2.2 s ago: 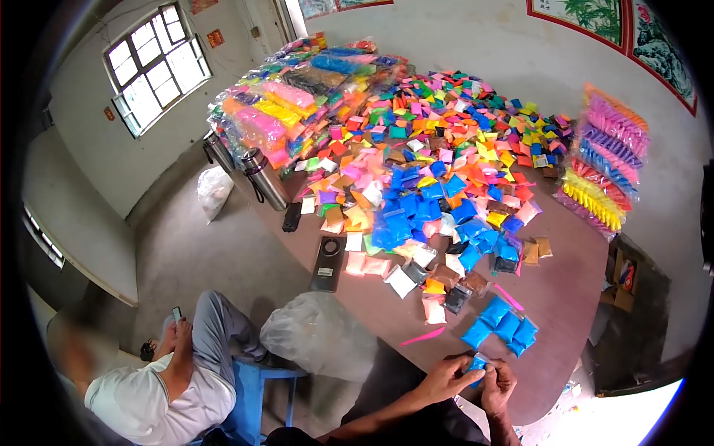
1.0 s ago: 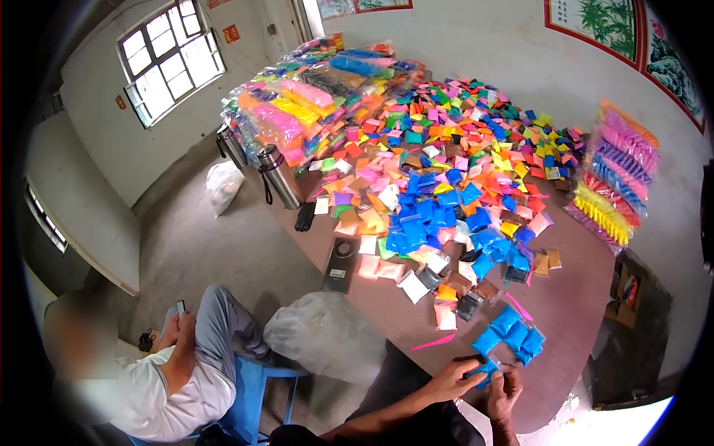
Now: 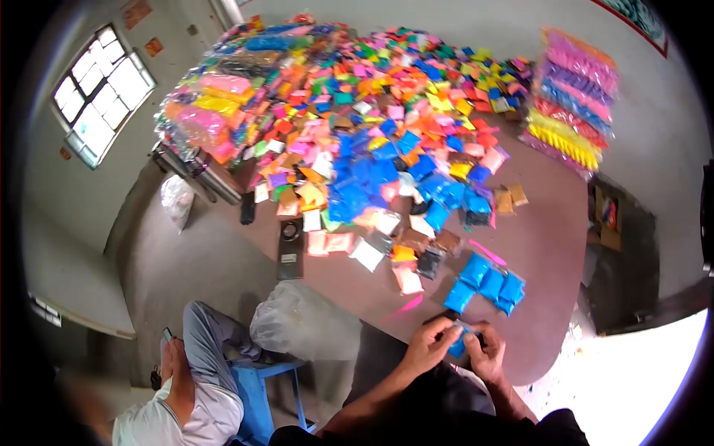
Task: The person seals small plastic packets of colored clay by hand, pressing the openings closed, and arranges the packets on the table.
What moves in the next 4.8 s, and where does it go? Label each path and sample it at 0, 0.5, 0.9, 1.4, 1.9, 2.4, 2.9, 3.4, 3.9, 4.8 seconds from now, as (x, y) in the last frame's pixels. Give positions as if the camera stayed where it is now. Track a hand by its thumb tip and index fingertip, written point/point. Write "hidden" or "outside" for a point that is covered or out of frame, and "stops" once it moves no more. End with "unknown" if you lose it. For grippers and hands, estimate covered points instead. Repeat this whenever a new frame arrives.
light blue clay packet: (459, 342) (458, 336) (461, 332) (463, 330) (461, 330) (458, 329) (460, 330) (457, 334) (454, 340) (471, 317)
left hand: (459, 331)/(455, 334) (460, 329)/(455, 333) (463, 333)/(462, 330) (467, 336)/(465, 330) (469, 338)/(465, 331) (466, 338)/(460, 328) (464, 333)/(461, 330) (462, 331)/(460, 331) (459, 328)/(458, 328) (452, 330)/(447, 316)
right hand: (467, 337)/(467, 334) (474, 331)/(474, 327) (472, 333)/(473, 328) (477, 330)/(476, 328) (476, 330)/(475, 327) (472, 331)/(472, 327) (474, 330)/(474, 327) (469, 333)/(470, 328) (466, 334)/(468, 331) (480, 319)/(489, 311)

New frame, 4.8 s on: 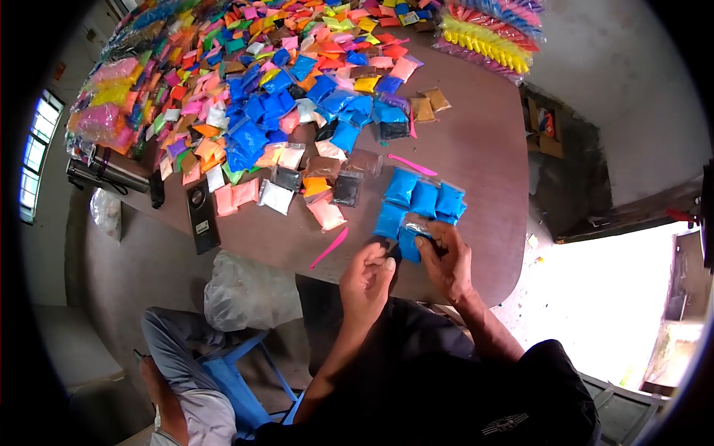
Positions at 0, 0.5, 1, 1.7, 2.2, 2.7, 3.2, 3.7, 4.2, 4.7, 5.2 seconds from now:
light blue clay packet: hidden hidden hidden hidden (304, 80) (301, 90) (433, 257) (404, 293) (382, 329) (345, 317) (313, 330)
left hand: (390, 261)/(381, 246) (391, 263)/(384, 251) (392, 266)/(387, 253) (339, 152)/(330, 137) (300, 87)/(295, 77) (328, 110)/(321, 97) (422, 264)/(421, 261) (399, 300)/(391, 299) (375, 328)/(373, 321) (348, 324)/(347, 317) (336, 334)/(324, 325)
right hand: (421, 242)/(429, 230) (414, 267)/(421, 245) (417, 254)/(418, 237) (433, 274)/(433, 265) (438, 268)/(439, 257) (440, 268)/(441, 258) (439, 275)/(438, 270) (417, 291)/(410, 286) (391, 316)/(387, 315) (354, 303)/(349, 301) (320, 320)/(319, 316)

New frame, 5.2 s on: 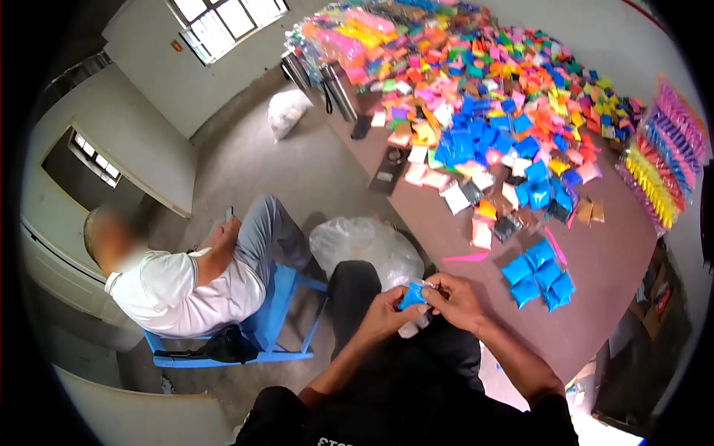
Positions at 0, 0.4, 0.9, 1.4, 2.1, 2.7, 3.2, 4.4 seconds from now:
light blue clay packet: (413, 295) (411, 311) (408, 315) (407, 316) (415, 320) (416, 321) (413, 323) (416, 303)
left hand: (425, 310)/(423, 299) (421, 320)/(417, 315) (415, 322)/(416, 316) (415, 321)/(414, 318) (414, 318)/(418, 314) (411, 309)/(413, 310) (407, 310)/(409, 312) (413, 305)/(419, 302)
right hand: (424, 293)/(424, 291) (420, 309)/(423, 304) (418, 312)/(419, 306) (420, 312)/(421, 308) (421, 310)/(423, 306) (420, 317)/(421, 310) (416, 314)/(421, 312) (638, 156)/(645, 153)

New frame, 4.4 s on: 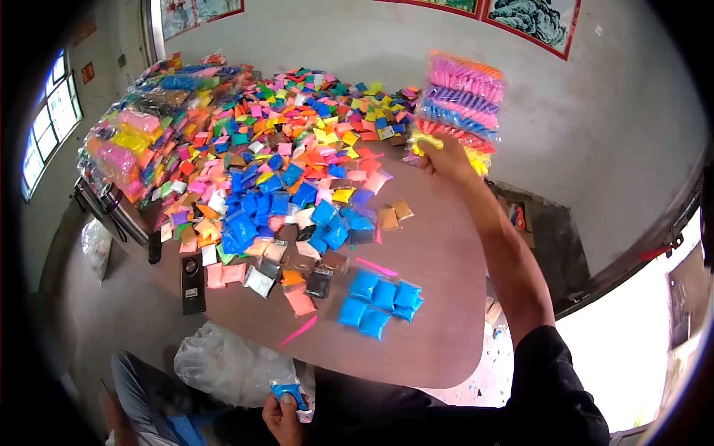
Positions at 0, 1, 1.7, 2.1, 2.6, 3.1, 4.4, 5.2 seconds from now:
light blue clay packet: (289, 395) (307, 393) (308, 402) (304, 398) (298, 387) (303, 384) stops
left hand: (288, 398)/(291, 391) (303, 406)/(299, 395) (302, 403)/(300, 398) (297, 396)/(298, 393) (300, 395)/(302, 392) (310, 394)/(308, 396) (297, 389)/(296, 385) (299, 389)/(301, 390)
right hand: (418, 144)/(426, 135) (313, 395)/(307, 385) (310, 395)/(305, 393) (303, 390)/(297, 386) (298, 378)/(296, 376) (305, 376)/(304, 375) stops

